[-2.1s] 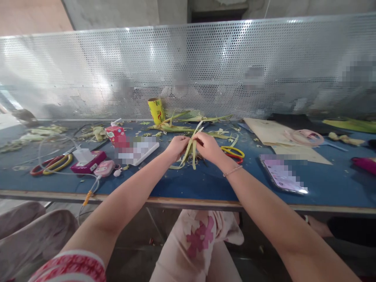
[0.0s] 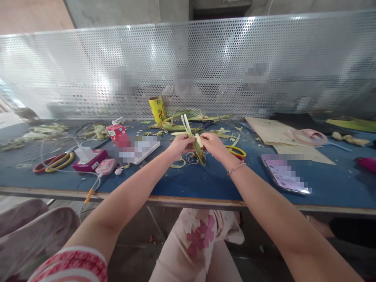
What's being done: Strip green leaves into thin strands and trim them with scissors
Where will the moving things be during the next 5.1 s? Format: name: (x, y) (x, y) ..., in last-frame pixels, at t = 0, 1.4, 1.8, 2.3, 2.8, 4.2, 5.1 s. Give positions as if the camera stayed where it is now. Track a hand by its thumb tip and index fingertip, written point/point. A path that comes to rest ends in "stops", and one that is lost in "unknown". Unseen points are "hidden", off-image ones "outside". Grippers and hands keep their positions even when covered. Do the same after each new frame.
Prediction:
split green leaf strip bundle: (196, 140) (198, 141) (197, 141) (195, 137) (194, 137) (199, 132) (198, 134)
left hand: (197, 139)/(196, 140) (200, 144)/(199, 142) (199, 143)/(196, 141) (197, 137)/(193, 136) (194, 133)/(190, 132) (196, 139)/(197, 137) (196, 141)/(195, 140)
right hand: (196, 138)/(198, 143) (198, 140)/(199, 142) (199, 136)/(200, 140) (194, 138)/(198, 139) (194, 140)/(196, 139) (201, 132)/(200, 131) (198, 133)/(201, 133)

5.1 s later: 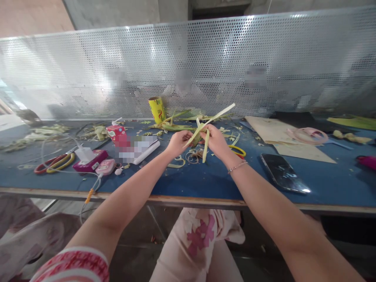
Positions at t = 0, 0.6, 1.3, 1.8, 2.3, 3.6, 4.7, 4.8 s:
split green leaf strip bundle: (197, 134) (197, 138) (197, 137) (196, 136) (186, 126) (178, 124) (204, 141) (202, 141)
left hand: (195, 140)/(194, 140) (186, 145)/(190, 145) (191, 148)/(193, 144) (190, 147)/(192, 141) (190, 136)/(186, 132) (184, 133)/(180, 130) (197, 135)/(198, 142) (191, 128)/(198, 134)
right hand: (197, 132)/(200, 132) (197, 142)/(197, 142) (199, 137)/(199, 135) (197, 135)/(200, 134) (192, 144)/(194, 142) (194, 151)/(197, 151) (208, 122)/(200, 130) (206, 123)/(197, 131)

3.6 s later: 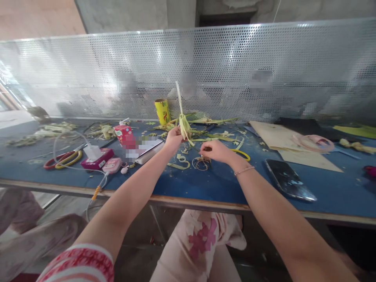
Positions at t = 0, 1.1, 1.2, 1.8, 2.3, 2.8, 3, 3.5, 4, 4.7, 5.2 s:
split green leaf strip bundle: (184, 126) (209, 144) (207, 144) (204, 142) (198, 139) stops
left hand: (189, 135)/(186, 131) (202, 137)/(203, 145) (197, 131)/(203, 137) (203, 146)/(202, 141) (199, 139)/(198, 140) (199, 143)/(199, 142) (200, 142)/(199, 142) (202, 141)/(200, 142) (198, 139)/(198, 140) (201, 141)/(199, 143) (200, 138)/(198, 140)
right hand: (199, 153)/(202, 154) (214, 125)/(206, 133) (212, 126)/(203, 134) (203, 136)/(210, 123) (197, 138)/(200, 141) (202, 138)/(201, 138) (203, 135)/(204, 137) (199, 138)/(202, 141) (200, 138)/(201, 137) (199, 138)/(204, 141) (199, 138)/(203, 141)

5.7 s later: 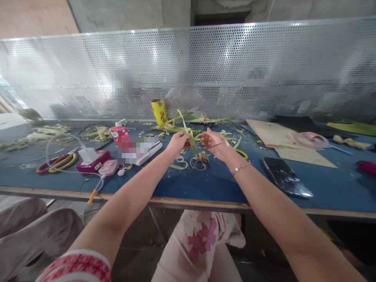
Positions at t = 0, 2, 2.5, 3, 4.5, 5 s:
split green leaf strip bundle: (190, 136) (178, 132) (178, 132) (193, 125) (182, 132) (185, 131)
left hand: (192, 135)/(188, 138) (181, 134)/(179, 134) (179, 133)/(183, 132) (185, 135)/(184, 133) (180, 133)/(178, 133) (181, 131)/(179, 131)

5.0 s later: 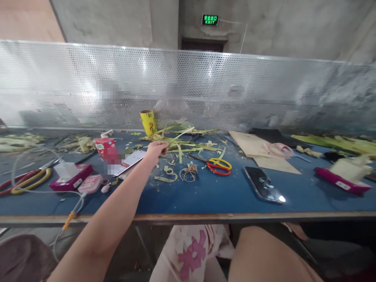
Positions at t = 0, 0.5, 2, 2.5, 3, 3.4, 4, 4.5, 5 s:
split green leaf strip bundle: (173, 143) (167, 143) (172, 143) (173, 143) (168, 141) (160, 134) (173, 144) (171, 142) (165, 134)
left hand: (169, 144)/(167, 144) (167, 145)/(167, 145) (168, 145)/(167, 146) (168, 145)/(167, 147) (167, 144)/(164, 146) (161, 136)/(161, 141) (171, 146)/(171, 150) (167, 143)/(166, 150) (162, 138)/(163, 144)

